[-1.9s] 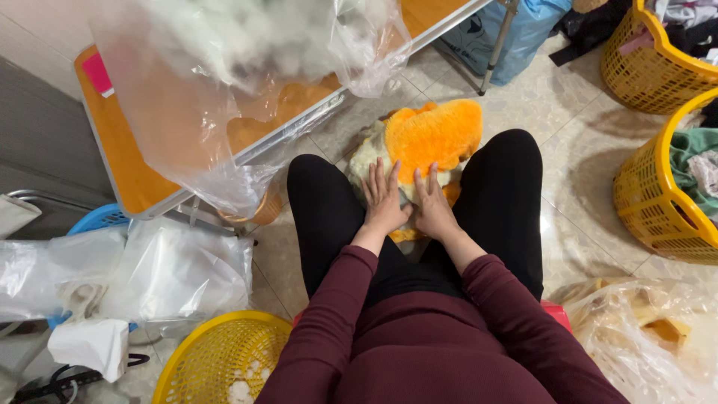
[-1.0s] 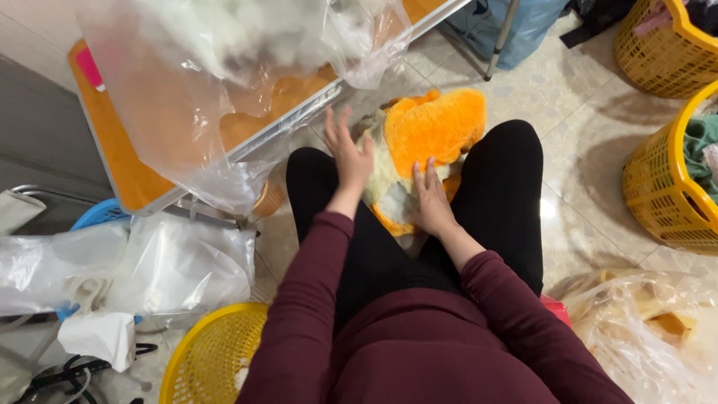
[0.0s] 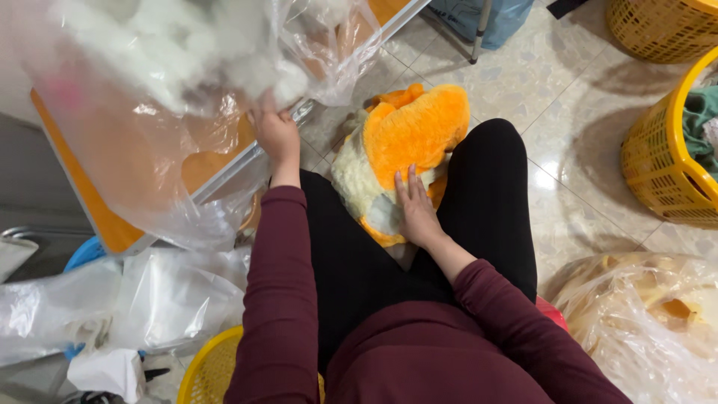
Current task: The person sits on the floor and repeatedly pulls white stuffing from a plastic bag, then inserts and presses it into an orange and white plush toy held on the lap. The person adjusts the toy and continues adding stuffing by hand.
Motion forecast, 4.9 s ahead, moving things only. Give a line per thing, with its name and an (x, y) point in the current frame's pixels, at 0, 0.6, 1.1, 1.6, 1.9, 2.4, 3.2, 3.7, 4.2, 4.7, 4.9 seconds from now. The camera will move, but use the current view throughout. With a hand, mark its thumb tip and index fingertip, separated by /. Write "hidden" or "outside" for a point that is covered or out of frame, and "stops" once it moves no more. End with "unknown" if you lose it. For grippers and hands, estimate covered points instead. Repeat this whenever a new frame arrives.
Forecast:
orange and white plush toy: (395, 155) (395, 154) (391, 158) (392, 164) (395, 159) (398, 160) (392, 159) (391, 164) (383, 166) (388, 160) (390, 160)
clump of white stuffing: (280, 85) (377, 196) (380, 203) (400, 215) (394, 207) (391, 208) (384, 213) (385, 210) hidden hidden hidden
left hand: (281, 111)/(269, 85) (371, 210)/(367, 194) (374, 217)/(365, 183) (388, 227)/(388, 211) (396, 225)/(397, 202) (377, 199)/(361, 162) (370, 192)/(358, 160) (388, 218)/(369, 164) (361, 189)/(354, 172) (362, 188)/(349, 155) (378, 210)/(359, 158)
right hand: (405, 221)/(396, 170) (400, 228)/(398, 174) (398, 225)/(406, 171) (391, 214)/(395, 177) (391, 215)/(399, 172) (400, 227)/(390, 176) (400, 231)/(378, 194) (402, 228)/(380, 187) (399, 234)/(365, 197) (401, 219)/(377, 191) (399, 226)/(385, 189)

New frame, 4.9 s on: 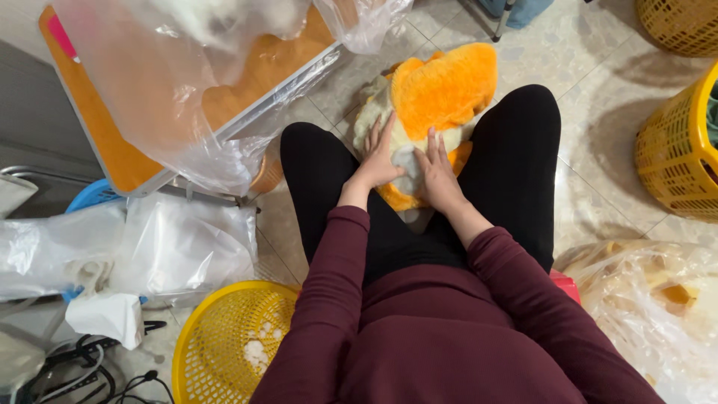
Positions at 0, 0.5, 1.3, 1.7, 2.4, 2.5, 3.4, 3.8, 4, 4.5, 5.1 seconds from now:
left hand: (404, 172)/(393, 114) (379, 140)/(374, 116) (383, 142)/(371, 110) (396, 154)/(379, 111) (400, 159)/(376, 115) (401, 159)/(384, 113) (399, 166)/(416, 132) (418, 185)/(389, 125) (406, 178)/(390, 121) (412, 171)/(377, 120) (403, 161)/(380, 119)
right hand: (422, 190)/(415, 150) (423, 190)/(401, 170) (423, 193)/(403, 159) (424, 193)/(410, 156) (427, 189)/(411, 153) (425, 191)/(410, 153) (419, 190)/(408, 155) (420, 190)/(409, 158) (420, 187)/(407, 157) (425, 188)/(408, 159) (423, 194)/(410, 150)

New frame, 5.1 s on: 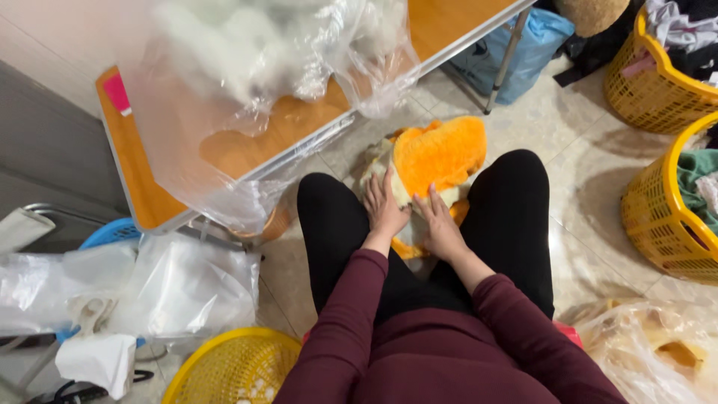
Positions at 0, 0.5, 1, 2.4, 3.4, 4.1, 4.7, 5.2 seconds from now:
orange and white plush toy: (422, 177) (420, 186) (423, 178) (434, 176) (477, 142) (460, 157) (438, 170) (465, 159)
left hand: (408, 206)/(387, 167) (408, 200)/(385, 186) (387, 179)/(379, 182) (402, 168)/(391, 154) (420, 165)/(407, 140) (419, 190)/(416, 179) (423, 196)/(405, 170) (413, 178)/(410, 170)
right hand: (428, 237)/(415, 195) (428, 240)/(417, 194) (430, 232)/(406, 199) (444, 153)/(455, 137) (555, 110)/(555, 98) (494, 100)/(518, 82) (472, 151)/(478, 144) (522, 138)/(526, 132)

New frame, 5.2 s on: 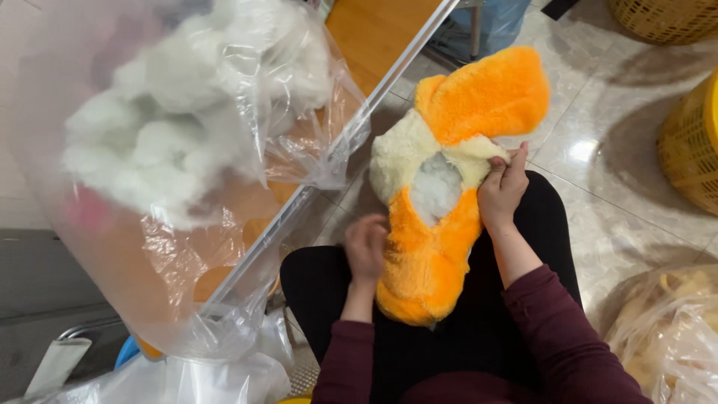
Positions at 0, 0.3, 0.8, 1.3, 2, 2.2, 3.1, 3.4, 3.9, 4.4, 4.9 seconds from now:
orange and white plush toy: (438, 191) (435, 197) (420, 192) (413, 208) (416, 207) (419, 219) (457, 204) (457, 208) (435, 212) (434, 216) (432, 219)
left hand: (384, 225)/(380, 214) (388, 194)/(393, 185) (400, 216)/(404, 204) (342, 218)/(349, 211) (466, 251)/(438, 227) (474, 259)/(438, 232) (430, 233)/(399, 207) (424, 226)/(397, 200) (391, 229)/(381, 220) (392, 233)/(386, 238) (383, 232)/(381, 238)
right hand: (499, 153)/(504, 142) (483, 161)/(486, 152) (436, 208)/(431, 209) (467, 161)/(466, 174) (456, 178)/(451, 179) (454, 177)/(450, 180) (567, 177)/(562, 184) (579, 176)/(576, 183) (497, 177)/(504, 186) (503, 171)/(507, 181) (497, 197)/(497, 205)

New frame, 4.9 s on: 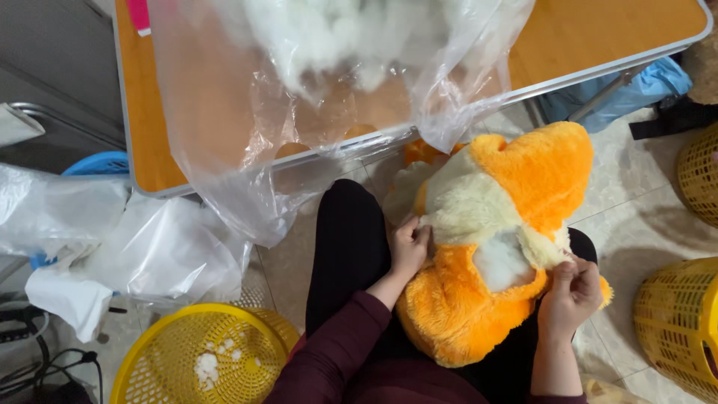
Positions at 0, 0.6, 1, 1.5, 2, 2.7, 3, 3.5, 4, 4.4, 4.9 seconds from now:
orange and white plush toy: (488, 241) (486, 232) (492, 237) (496, 240) (494, 235) (483, 232) (487, 237) (494, 237) (494, 237) (504, 249) (493, 232)
clump of white stuffing: hidden hidden (311, 54) (306, 59) (357, 146) (429, 199) (507, 222) (505, 234) (488, 239) hidden hidden
left hand: (429, 224)/(422, 227) (415, 202)/(411, 178) (353, 112)/(330, 74) (316, 78)/(284, 62) (367, 168)/(354, 163) (427, 213)/(417, 197) (495, 234)/(505, 212) (493, 242)/(489, 230) (503, 194)/(540, 149) (505, 234)/(527, 188) (497, 228)/(516, 187)
right hand: (569, 260)/(561, 265) (564, 219)/(561, 226) (552, 227)/(553, 233) (556, 230)/(558, 234) (554, 226)/(555, 231) (541, 223)/(541, 224) (538, 222)/(540, 224) (537, 223)/(544, 228) (535, 225)/(541, 231) (535, 238)/(542, 237) (547, 223)/(544, 222)

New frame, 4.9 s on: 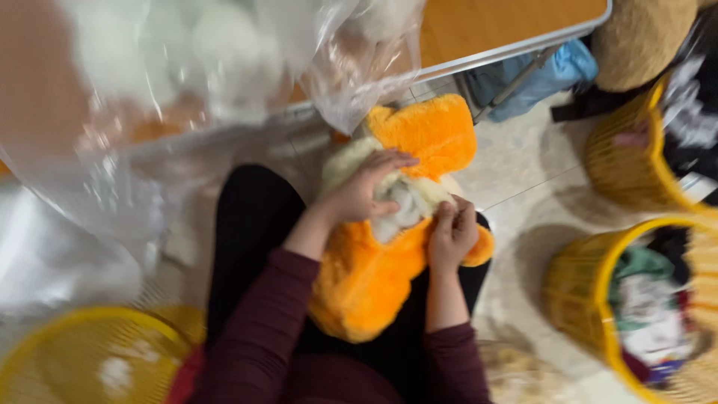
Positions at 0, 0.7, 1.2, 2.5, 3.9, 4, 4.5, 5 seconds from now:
orange and white plush toy: (393, 213) (387, 211) (388, 206) (383, 208) (385, 208) (385, 207) (381, 207) (376, 207)
left hand: (396, 209)/(414, 166) (398, 162)/(401, 146) (401, 189)/(378, 137) (362, 196)/(352, 194) (375, 207)/(362, 207) (372, 207)/(361, 204) (369, 205)/(359, 210) (367, 214)/(358, 216)
right hand: (446, 204)/(445, 204) (436, 193)/(438, 203) (440, 189)/(443, 201) (434, 195)/(439, 204) (401, 194)/(437, 167) (397, 199)/(436, 169) (395, 195)/(432, 168) (386, 204)/(412, 184)

